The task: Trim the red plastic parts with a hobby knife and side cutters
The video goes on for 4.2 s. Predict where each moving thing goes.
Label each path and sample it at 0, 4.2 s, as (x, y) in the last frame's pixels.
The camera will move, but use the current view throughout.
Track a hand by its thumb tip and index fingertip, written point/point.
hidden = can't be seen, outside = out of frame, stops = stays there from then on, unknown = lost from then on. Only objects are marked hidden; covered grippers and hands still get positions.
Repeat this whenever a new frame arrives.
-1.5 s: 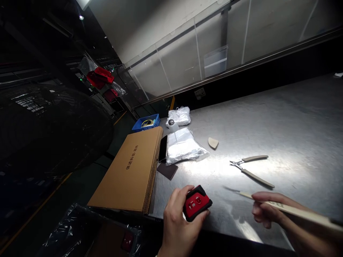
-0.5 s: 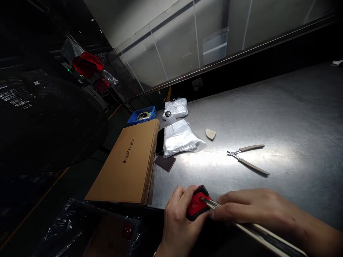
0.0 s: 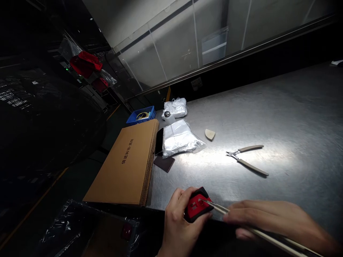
red and black plastic housing: (198, 204) (202, 210)
hobby knife with long beige handle: (257, 232) (284, 207)
left hand: (205, 212)/(201, 191) (213, 220)/(201, 199)
right hand: (242, 236)/(226, 225) (255, 203)/(246, 192)

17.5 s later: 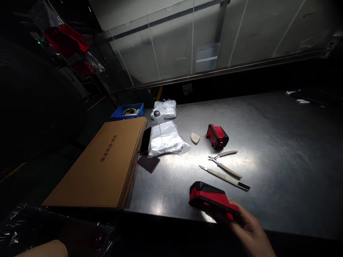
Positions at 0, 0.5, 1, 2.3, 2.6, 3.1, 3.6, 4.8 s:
red and black plastic housing: (214, 202) (202, 184) (201, 177) (201, 177) (201, 177) (201, 177) (203, 165) (180, 153)
clear plastic bag: (170, 141) (170, 141) (168, 139) (169, 142) (169, 143) (169, 141) (171, 143) (176, 153)
right hand: (223, 216)/(217, 207) (211, 196)/(206, 189) (218, 171)/(214, 167) (181, 142)/(181, 143) (181, 143)/(181, 144) (212, 160)/(209, 153) (207, 173)/(204, 170) (183, 165)/(181, 166)

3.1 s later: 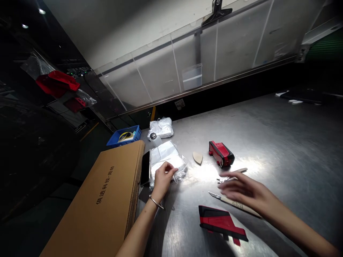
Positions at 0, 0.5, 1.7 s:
red and black plastic housing: (221, 223) (215, 200) (186, 187)
clear plastic bag: (170, 168) (173, 169) (181, 185)
left hand: (175, 166)/(174, 169) (185, 167)/(184, 170) (192, 198)/(201, 198)
right hand: (224, 191)/(218, 179) (223, 211)/(217, 203) (191, 198)/(190, 198)

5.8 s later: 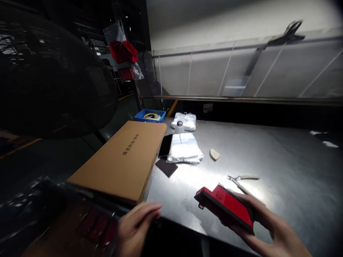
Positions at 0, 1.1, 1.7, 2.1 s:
red and black plastic housing: (225, 208) outside (207, 224) (201, 212)
hobby knife with long beige handle: (244, 194) (244, 194) (244, 194) (236, 192)
left hand: (158, 212)/(161, 212) (220, 241)/(227, 244) (212, 220)/(189, 198) (209, 210)/(189, 187)
right hand: (236, 222)/(232, 195) outside/(232, 256) unknown

